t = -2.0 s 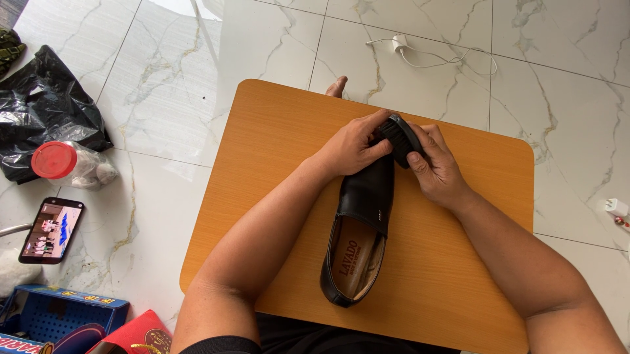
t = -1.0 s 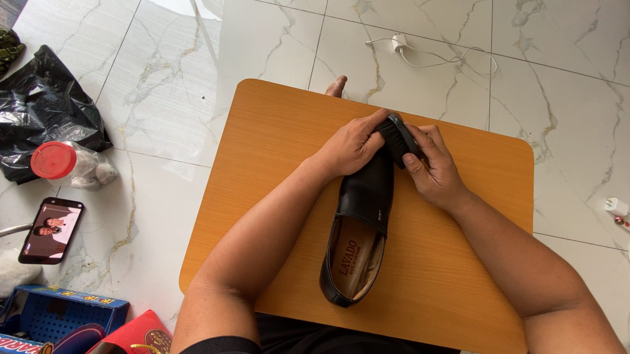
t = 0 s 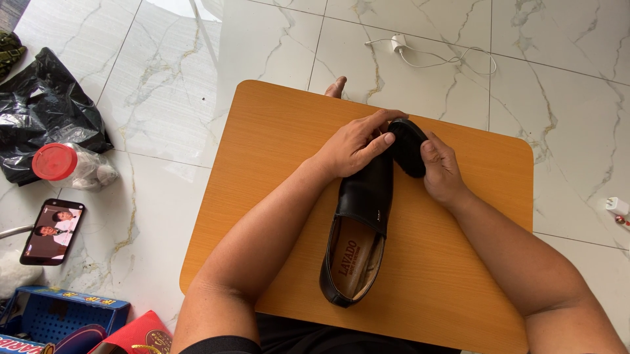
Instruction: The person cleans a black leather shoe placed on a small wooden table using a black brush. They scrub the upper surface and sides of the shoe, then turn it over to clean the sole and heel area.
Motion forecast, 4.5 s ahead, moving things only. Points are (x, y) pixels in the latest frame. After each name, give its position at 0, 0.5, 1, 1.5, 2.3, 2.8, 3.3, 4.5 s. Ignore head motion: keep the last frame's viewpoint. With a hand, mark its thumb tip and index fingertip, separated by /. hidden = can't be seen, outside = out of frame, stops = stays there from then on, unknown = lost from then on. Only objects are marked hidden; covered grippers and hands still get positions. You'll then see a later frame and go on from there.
black shoe brush: (408, 148) (404, 152) (402, 151) (407, 140) (406, 141) (404, 143) (407, 147) (404, 135)
left hand: (390, 136)/(400, 122) (404, 163)/(402, 126) (402, 164)/(396, 134) (398, 139)/(391, 128) (403, 150)/(385, 138) (403, 150)/(383, 140) (401, 151)/(384, 143) (392, 126)/(387, 125)
right hand: (428, 146)/(406, 132) (428, 139)/(408, 161) (428, 141)/(404, 151) (401, 153)/(409, 129) (405, 149)/(409, 132) (406, 149)/(409, 135) (415, 140)/(410, 136) (421, 138)/(412, 134)

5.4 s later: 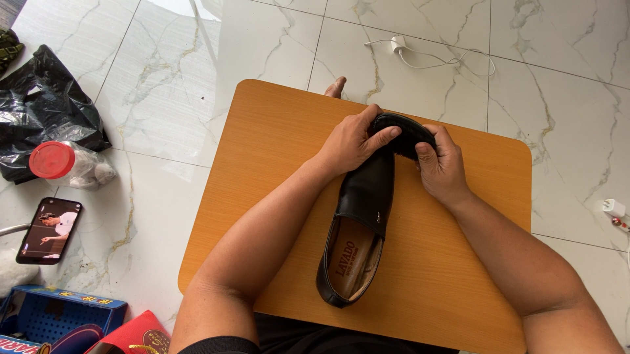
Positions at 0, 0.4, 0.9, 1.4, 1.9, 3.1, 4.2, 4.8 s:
black shoe brush: (404, 135) (402, 136) (404, 137) (404, 136) (402, 137) (401, 148) stops
left hand: (398, 130)/(380, 129) (393, 126)/(380, 128) (389, 120)/(382, 128) (402, 145)/(391, 122) (402, 142)/(385, 128) (376, 122)/(388, 134) (400, 140)/(381, 142) (403, 154)/(386, 152)
right hand: (418, 139)/(413, 134) (424, 134)/(413, 136) (434, 132)/(414, 134) (407, 147)/(413, 124) (447, 140)/(409, 127) (420, 143)/(411, 149) (417, 144)/(411, 149) (408, 164)/(407, 148)

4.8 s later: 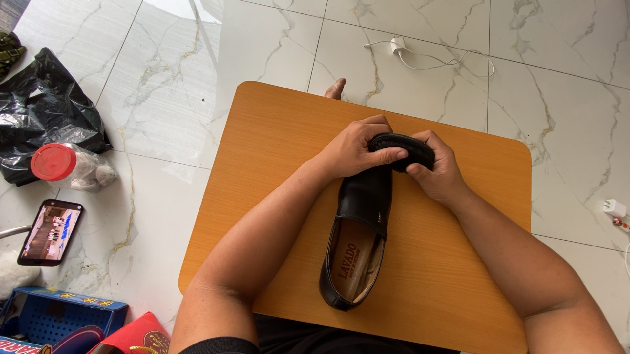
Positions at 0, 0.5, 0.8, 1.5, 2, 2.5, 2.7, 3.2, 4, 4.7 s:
black shoe brush: (402, 150) (400, 149) (399, 148) (398, 152) (403, 135) (406, 149) (409, 156) (415, 139) (413, 131) (401, 140)
left hand: (401, 154)/(385, 153) (400, 154)/(383, 152) (401, 153)/(384, 151) (398, 148)/(382, 151) (370, 112)/(380, 131) (387, 124)/(388, 137) (401, 137)/(396, 146) (413, 142)/(398, 142) (406, 134)/(387, 138) (410, 158)/(393, 140)
right hand: (407, 164)/(407, 149) (401, 157)/(405, 149) (399, 158)/(404, 147) (421, 160)/(399, 143) (447, 133)/(413, 139) (439, 141)/(401, 155) (448, 140)/(414, 157) (449, 116)/(436, 141) (421, 131)/(424, 126) (435, 133)/(410, 133)

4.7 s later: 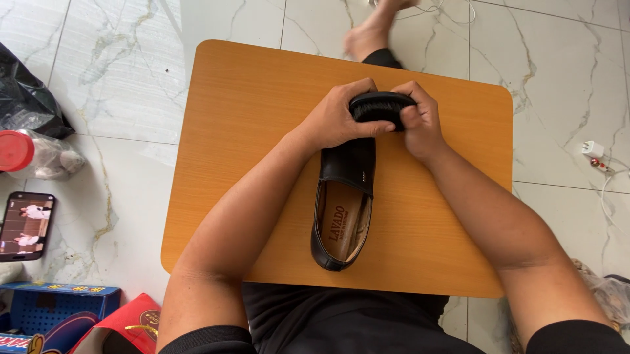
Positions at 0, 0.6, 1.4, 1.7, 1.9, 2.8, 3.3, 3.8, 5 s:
black leather shoe: (345, 185) (345, 185) (345, 185) (352, 189) (357, 187) (362, 186) (352, 191) (354, 195) (350, 187)
black shoe brush: (382, 109) (388, 109) (392, 108) (387, 103) (390, 105) (371, 144) (365, 189) (370, 138) (360, 149)
left hand: (391, 128)/(373, 110) (386, 125)/(381, 79) (369, 98)/(357, 102) (363, 115)/(340, 128) (360, 106)/(343, 117) (363, 123)/(355, 115) (357, 121)/(345, 115) (350, 102)/(354, 114) (352, 96)/(337, 95)
right hand: (416, 100)/(391, 102) (408, 106)/(400, 101) (405, 109)/(398, 88) (386, 108)/(391, 81) (394, 111)/(393, 78) (365, 170)/(360, 125) (372, 200)/(356, 157) (370, 154)/(359, 110) (360, 165)/(349, 122)

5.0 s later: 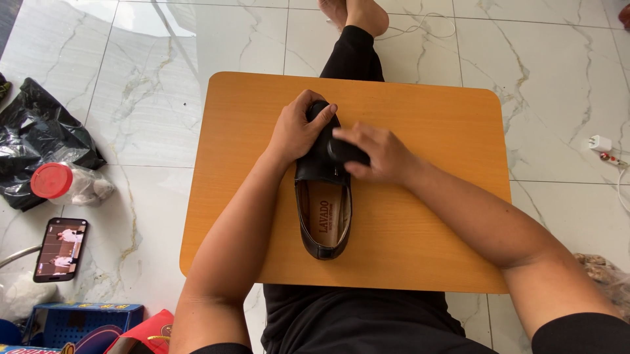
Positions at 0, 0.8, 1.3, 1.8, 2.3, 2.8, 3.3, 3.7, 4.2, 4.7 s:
black leather shoe: (322, 178) (322, 184) (314, 166) (313, 173) (311, 175) (322, 161) (320, 141) (321, 144) (315, 131) (306, 117)
black shoe brush: (348, 152) (348, 190) (352, 211) (342, 229) (334, 253) (357, 146) (364, 125) (362, 122) (386, 103) (387, 109)
left hand: (335, 105)/(324, 106) (334, 107)/(331, 113) (285, 81)/(304, 89) (311, 86)/(305, 97) (308, 90)/(310, 104) (291, 80)/(298, 95) (277, 76)/(277, 89) (331, 121)/(333, 121) (316, 96)/(307, 117) (331, 122)/(309, 90)
right hand: (349, 167)/(336, 129) (355, 206)/(332, 164) (358, 226)/(336, 185) (350, 249)/(324, 216) (343, 270)/(318, 249) (361, 158)/(346, 123) (364, 129)/(358, 108) (366, 125)/(357, 106) (399, 97)/(396, 78) (394, 103)/(398, 90)

